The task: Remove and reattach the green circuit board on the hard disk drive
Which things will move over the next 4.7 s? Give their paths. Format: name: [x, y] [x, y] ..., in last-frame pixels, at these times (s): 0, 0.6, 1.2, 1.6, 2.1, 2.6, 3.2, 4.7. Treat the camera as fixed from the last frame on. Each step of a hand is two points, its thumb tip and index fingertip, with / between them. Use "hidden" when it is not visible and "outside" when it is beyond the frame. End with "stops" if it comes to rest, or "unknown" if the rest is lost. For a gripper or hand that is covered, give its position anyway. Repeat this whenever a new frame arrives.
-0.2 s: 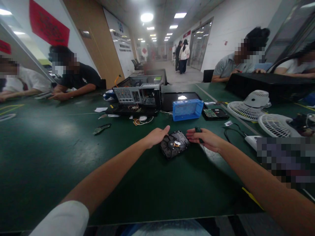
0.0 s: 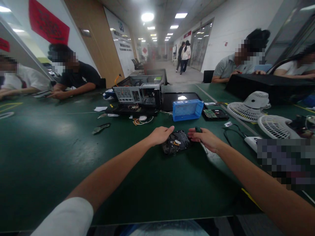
green circuit board: [101, 128] [101, 128] [99, 126] [80, 128] [98, 129] [112, 131] [114, 134] [132, 132]
green-handled screwdriver: [200, 135] [205, 130] stops
left hand: [176, 126]/[171, 136] [120, 125]/[119, 122] [94, 126]/[95, 126] [80, 132]/[76, 133] [94, 131]/[93, 131] [108, 132]/[108, 130] [110, 136]/[111, 134] [129, 132]/[129, 134]
right hand: [191, 136]/[190, 130] [196, 129]/[198, 124] stops

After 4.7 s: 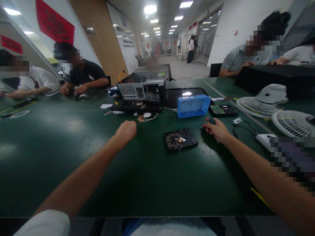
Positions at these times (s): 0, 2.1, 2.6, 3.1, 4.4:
green circuit board: [136, 129] [193, 124] [193, 123] [194, 122] [190, 135]
green-handled screwdriver: [214, 125] [208, 135] [208, 135] [208, 134] [201, 130]
right hand: [203, 124]/[205, 119] [198, 123]/[199, 122] [198, 122]/[199, 122] [197, 124]/[198, 123] [195, 134]/[194, 130]

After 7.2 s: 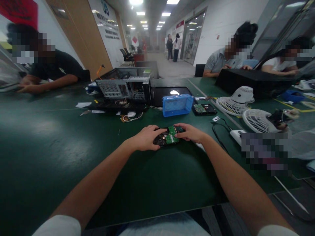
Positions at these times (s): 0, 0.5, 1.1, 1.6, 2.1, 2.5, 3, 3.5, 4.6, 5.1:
tiny screw: hidden hidden hidden hidden hidden hidden hidden [118, 131] [165, 130] [169, 136]
left hand: [159, 146]/[166, 129] [161, 145]/[164, 127] [180, 151]/[179, 138] [179, 151]/[178, 138] [174, 144]/[175, 138] [118, 123]/[117, 121] [118, 131]/[118, 131] [118, 134]/[117, 133] [162, 131]/[164, 129] [168, 137]/[170, 136]

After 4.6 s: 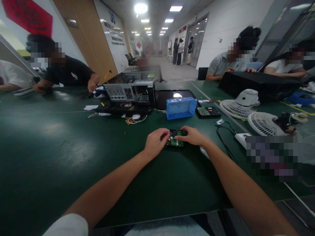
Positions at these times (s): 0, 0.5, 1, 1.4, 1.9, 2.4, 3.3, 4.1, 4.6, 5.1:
tiny screw: [170, 133] [173, 139] [174, 138] hidden hidden hidden hidden hidden hidden hidden
left hand: [167, 134]/[169, 132] [173, 140]/[174, 138] [173, 140]/[175, 139] [169, 138]/[172, 137] [174, 145]/[175, 139] [175, 146]/[175, 140] [175, 146]/[174, 141] [174, 145]/[173, 141] stops

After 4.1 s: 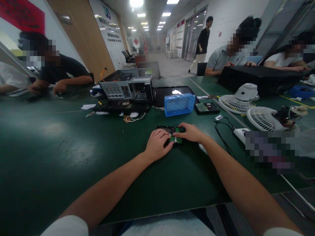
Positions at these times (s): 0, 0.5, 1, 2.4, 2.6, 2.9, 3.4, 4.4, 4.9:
left hand: [172, 142]/[172, 138] [172, 142]/[172, 138] [171, 141]/[172, 139] [171, 137]/[171, 138] [169, 135]/[170, 136] [169, 137]/[170, 137] [169, 137]/[170, 137] [174, 141]/[172, 141] [173, 142]/[171, 141]
right hand: [174, 134]/[178, 128] [174, 134]/[178, 128] [174, 134]/[178, 128] [174, 134]/[178, 128] [174, 134]/[178, 128] [174, 134]/[178, 128] [174, 134]/[178, 128] [175, 132]/[178, 128] [177, 126]/[181, 125]

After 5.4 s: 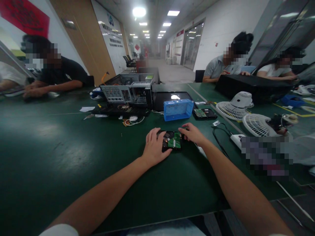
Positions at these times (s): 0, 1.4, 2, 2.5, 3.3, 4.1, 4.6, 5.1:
green-handled screwdriver: [185, 134] [157, 122] [161, 126] [161, 125] [160, 127] [163, 128] stops
left hand: [170, 148]/[166, 132] [160, 123]/[159, 117] [164, 127]/[164, 120] [164, 127]/[164, 120] [166, 127]/[167, 119] [168, 128]/[170, 120] [170, 130]/[170, 124] [169, 129]/[172, 122]
right hand: [180, 128]/[182, 127] [175, 132]/[176, 127] [174, 135]/[175, 129] stops

